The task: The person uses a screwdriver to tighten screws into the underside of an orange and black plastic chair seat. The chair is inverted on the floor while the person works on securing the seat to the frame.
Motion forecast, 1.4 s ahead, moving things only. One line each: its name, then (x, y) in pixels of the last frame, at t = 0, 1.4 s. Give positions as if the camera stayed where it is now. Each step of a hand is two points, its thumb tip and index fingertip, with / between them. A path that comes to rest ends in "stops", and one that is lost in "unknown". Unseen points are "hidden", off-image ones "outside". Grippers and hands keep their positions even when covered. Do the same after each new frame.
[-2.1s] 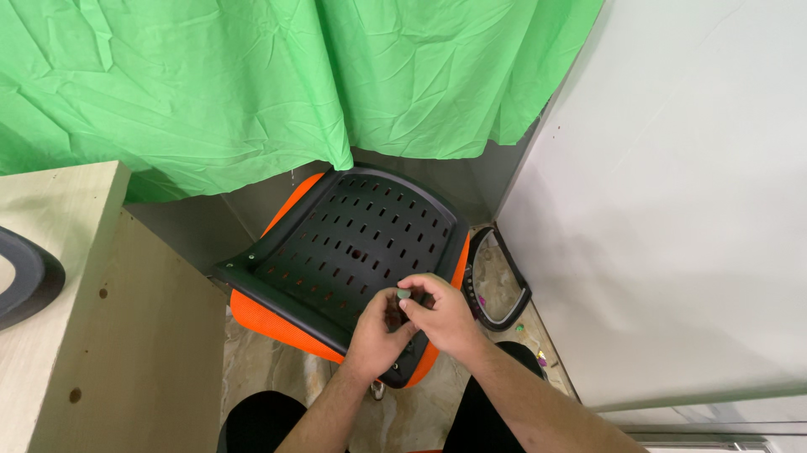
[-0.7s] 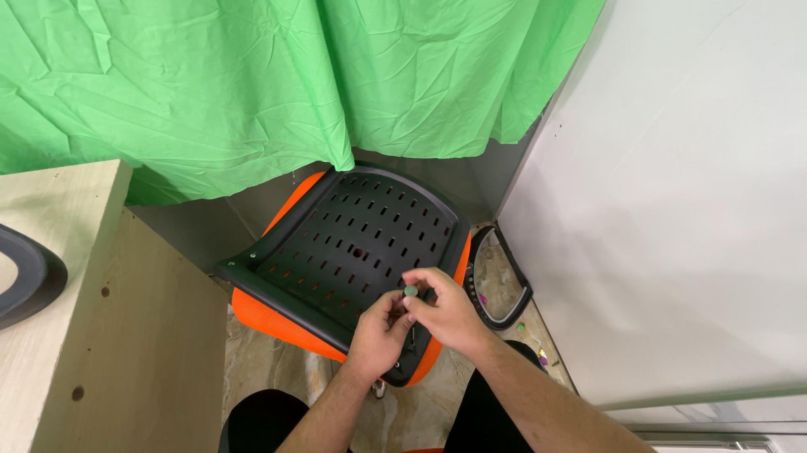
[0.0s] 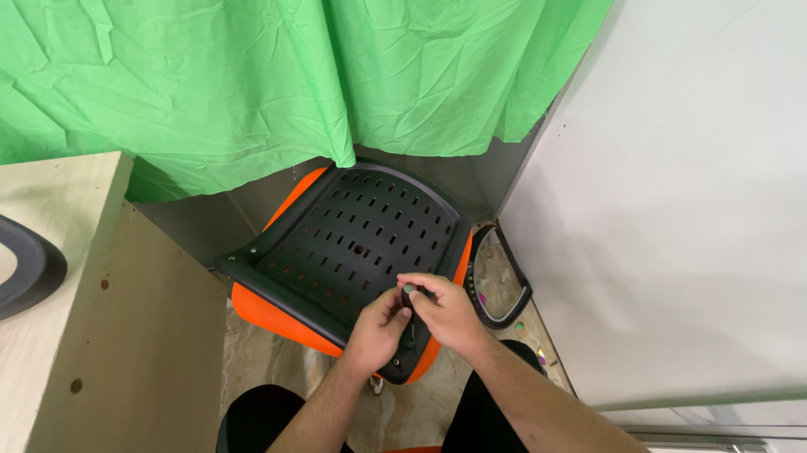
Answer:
right hand: (409, 292)/(400, 279) (406, 305)/(412, 293)

